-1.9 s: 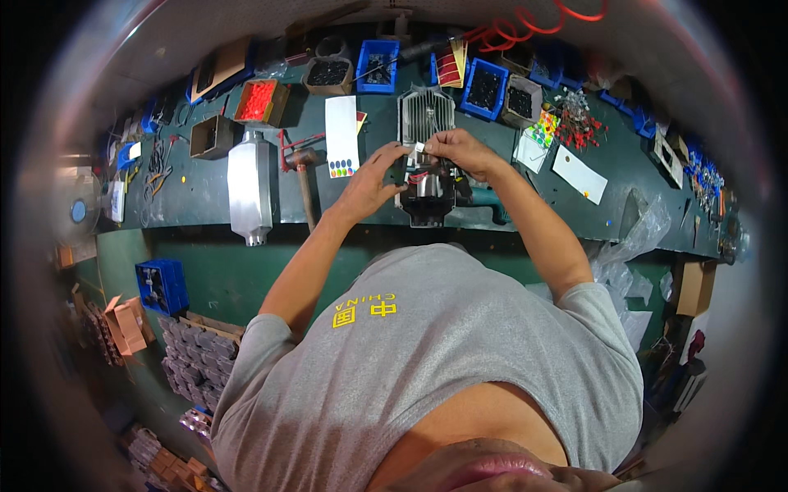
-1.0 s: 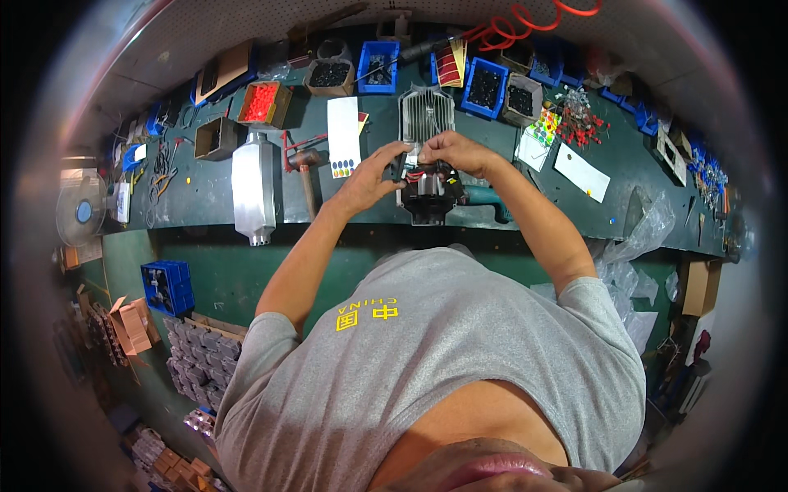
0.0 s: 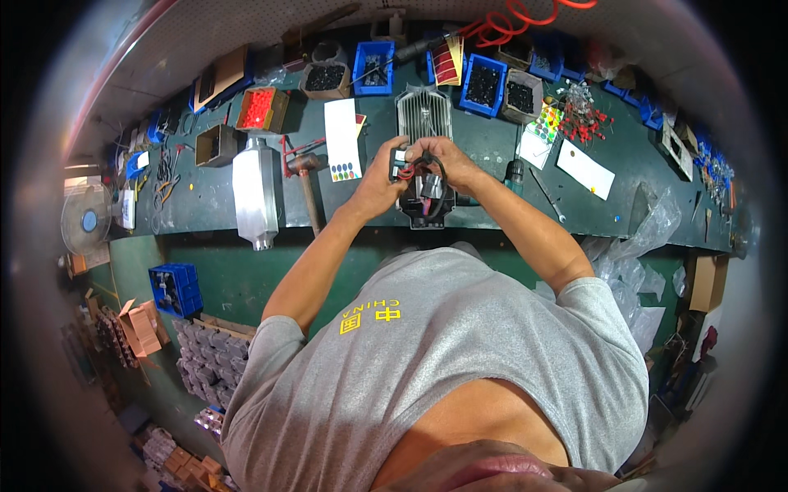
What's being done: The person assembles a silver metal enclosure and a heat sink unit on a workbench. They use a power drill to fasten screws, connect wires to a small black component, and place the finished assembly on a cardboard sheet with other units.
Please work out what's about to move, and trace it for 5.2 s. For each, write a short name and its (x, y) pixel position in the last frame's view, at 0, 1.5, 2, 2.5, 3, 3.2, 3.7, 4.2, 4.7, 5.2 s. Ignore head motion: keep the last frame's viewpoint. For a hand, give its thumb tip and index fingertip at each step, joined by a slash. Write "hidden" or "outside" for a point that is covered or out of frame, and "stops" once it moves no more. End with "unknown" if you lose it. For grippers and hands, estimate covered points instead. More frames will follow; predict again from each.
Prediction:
small black control module with wires: (400, 165) (499, 180) (500, 171) (497, 172) (493, 178) (482, 184) (458, 195) (469, 190) (474, 180) (467, 185)
left hand: (407, 182)/(405, 142) (483, 145)/(485, 135) (495, 158)/(496, 139) (485, 161)/(490, 149) (483, 169)/(488, 157) (463, 172)/(463, 165) (445, 194)/(437, 197) (412, 170)/(413, 173) (402, 163)/(404, 160) (430, 181)/(428, 172)
right hand: (410, 157)/(408, 161) (507, 170)/(497, 175) (507, 158)/(496, 161) (506, 155)/(494, 161) (499, 157)/(487, 167) (490, 165)/(485, 178) (453, 186)/(459, 189) (461, 169)/(464, 180) (473, 160)/(468, 175) (467, 163)/(460, 177)

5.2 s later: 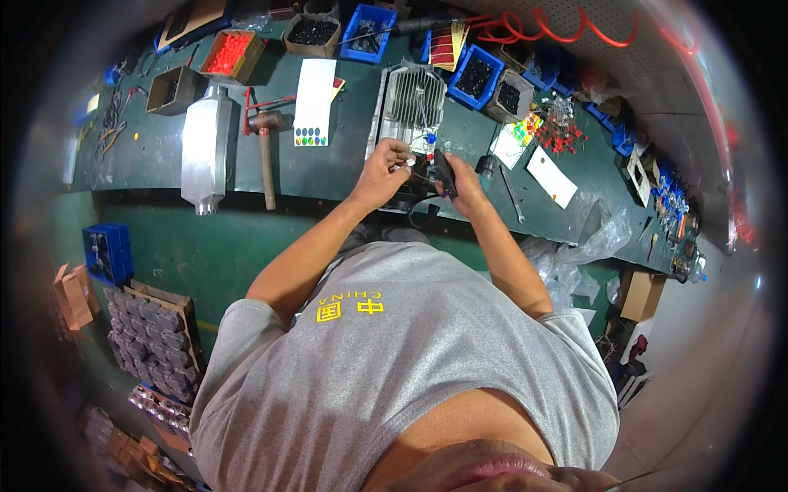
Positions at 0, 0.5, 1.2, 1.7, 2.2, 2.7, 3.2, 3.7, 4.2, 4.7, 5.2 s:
small black control module with wires: (445, 173) (443, 174) (443, 175) (442, 175) (436, 181) (410, 190) (415, 200) (401, 189) (403, 169) stops
left hand: (410, 163)/(409, 154) (414, 162)/(406, 156) (419, 171)/(421, 164) (419, 172)/(423, 164) (409, 178)/(409, 176) (403, 191)/(398, 184) (401, 198)/(405, 181) (393, 176)/(391, 169) (396, 163)/(391, 165) stops
right hand: (449, 152)/(438, 164) (449, 154)/(436, 165) (448, 155)/(436, 166) (447, 154)/(435, 167) (437, 161)/(438, 172) (421, 175)/(426, 179) (428, 144)/(435, 147) (419, 149)/(430, 135) (426, 158)/(435, 161) (416, 171)/(426, 175) (415, 173)/(424, 176)

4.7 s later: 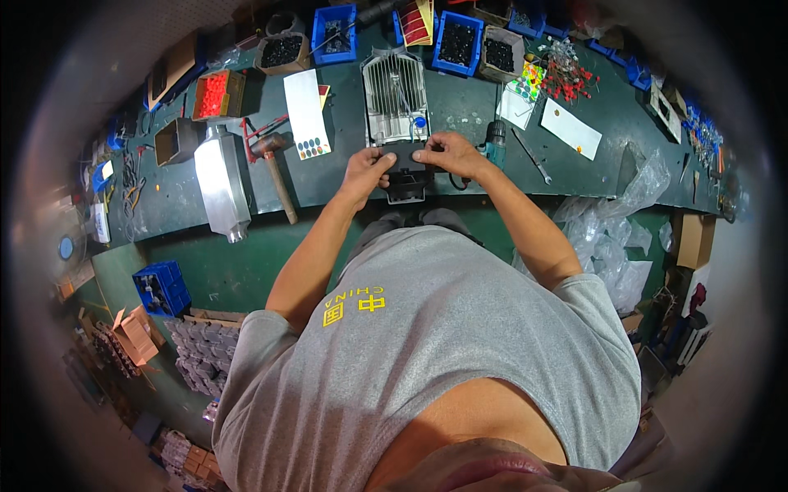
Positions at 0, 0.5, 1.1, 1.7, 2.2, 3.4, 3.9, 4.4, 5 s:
left hand: (395, 156)/(391, 158) (395, 158)/(389, 156) (399, 152)/(385, 160) (397, 149)/(388, 162) (397, 148)/(388, 163) (398, 153)/(390, 160) (399, 154)/(391, 163) (396, 154)/(383, 167) (386, 157)/(374, 159)
right hand: (416, 158)/(431, 158) (417, 159)/(430, 159) (415, 159)/(429, 158) (430, 160)/(428, 144) (444, 154)/(442, 150) (425, 152)/(428, 161) (429, 155)/(433, 159) (438, 161)/(432, 159) (484, 139)/(481, 141)

